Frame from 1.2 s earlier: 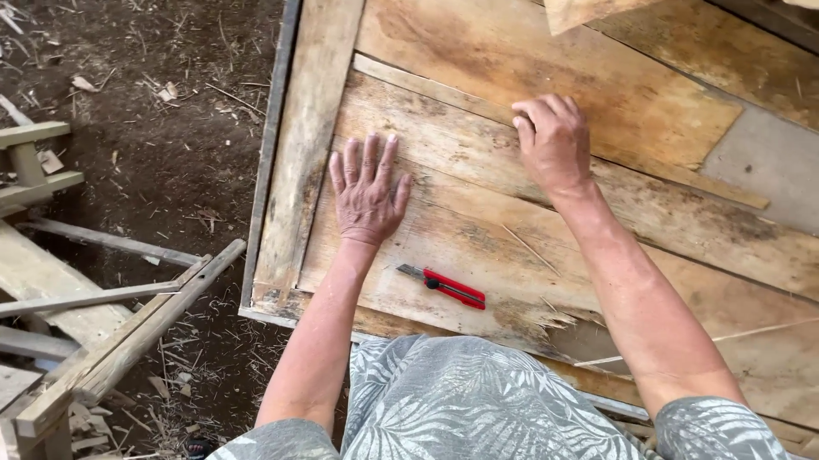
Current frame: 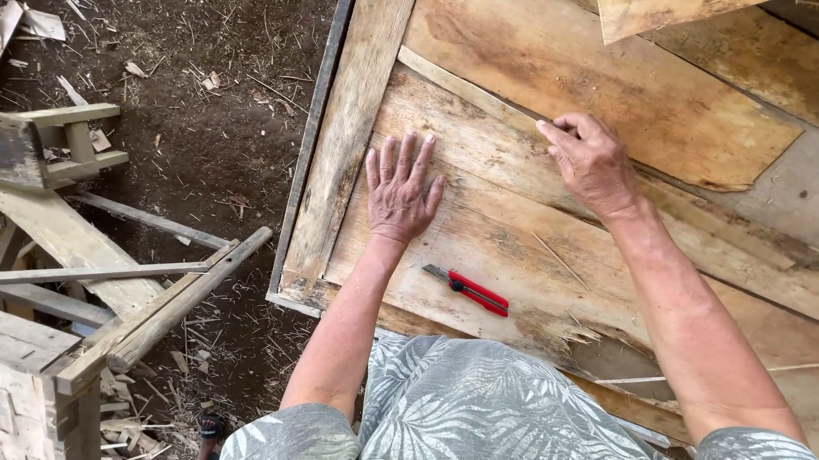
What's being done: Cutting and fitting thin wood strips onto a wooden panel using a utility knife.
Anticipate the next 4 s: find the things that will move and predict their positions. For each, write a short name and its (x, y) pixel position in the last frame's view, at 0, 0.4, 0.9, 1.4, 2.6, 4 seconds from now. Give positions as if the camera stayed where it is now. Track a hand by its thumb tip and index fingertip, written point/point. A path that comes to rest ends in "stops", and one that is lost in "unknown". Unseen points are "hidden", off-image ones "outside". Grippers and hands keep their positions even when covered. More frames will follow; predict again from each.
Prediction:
left hand: (441, 178)/(432, 139) (442, 179)/(432, 140) (442, 178)/(433, 140) (441, 178)/(432, 139) (443, 178)/(430, 141) (447, 151)/(459, 113)
right hand: (552, 146)/(543, 127) (566, 148)/(546, 131) (560, 144)/(544, 126) (557, 135)/(543, 123) (554, 134)/(564, 132) (552, 130)/(552, 124)

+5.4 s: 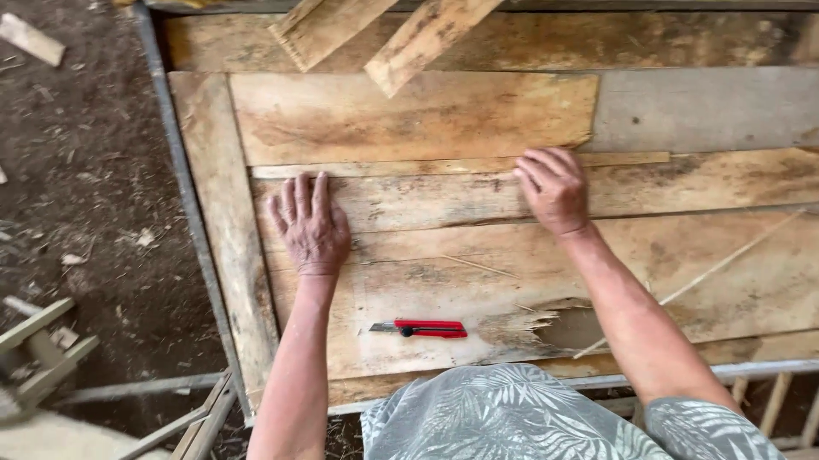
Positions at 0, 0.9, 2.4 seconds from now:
left hand: (331, 207)/(323, 174) (333, 209)/(324, 174) (333, 206)/(306, 183)
right hand: (517, 169)/(517, 162) (575, 125)/(593, 115) (574, 167)/(572, 160)

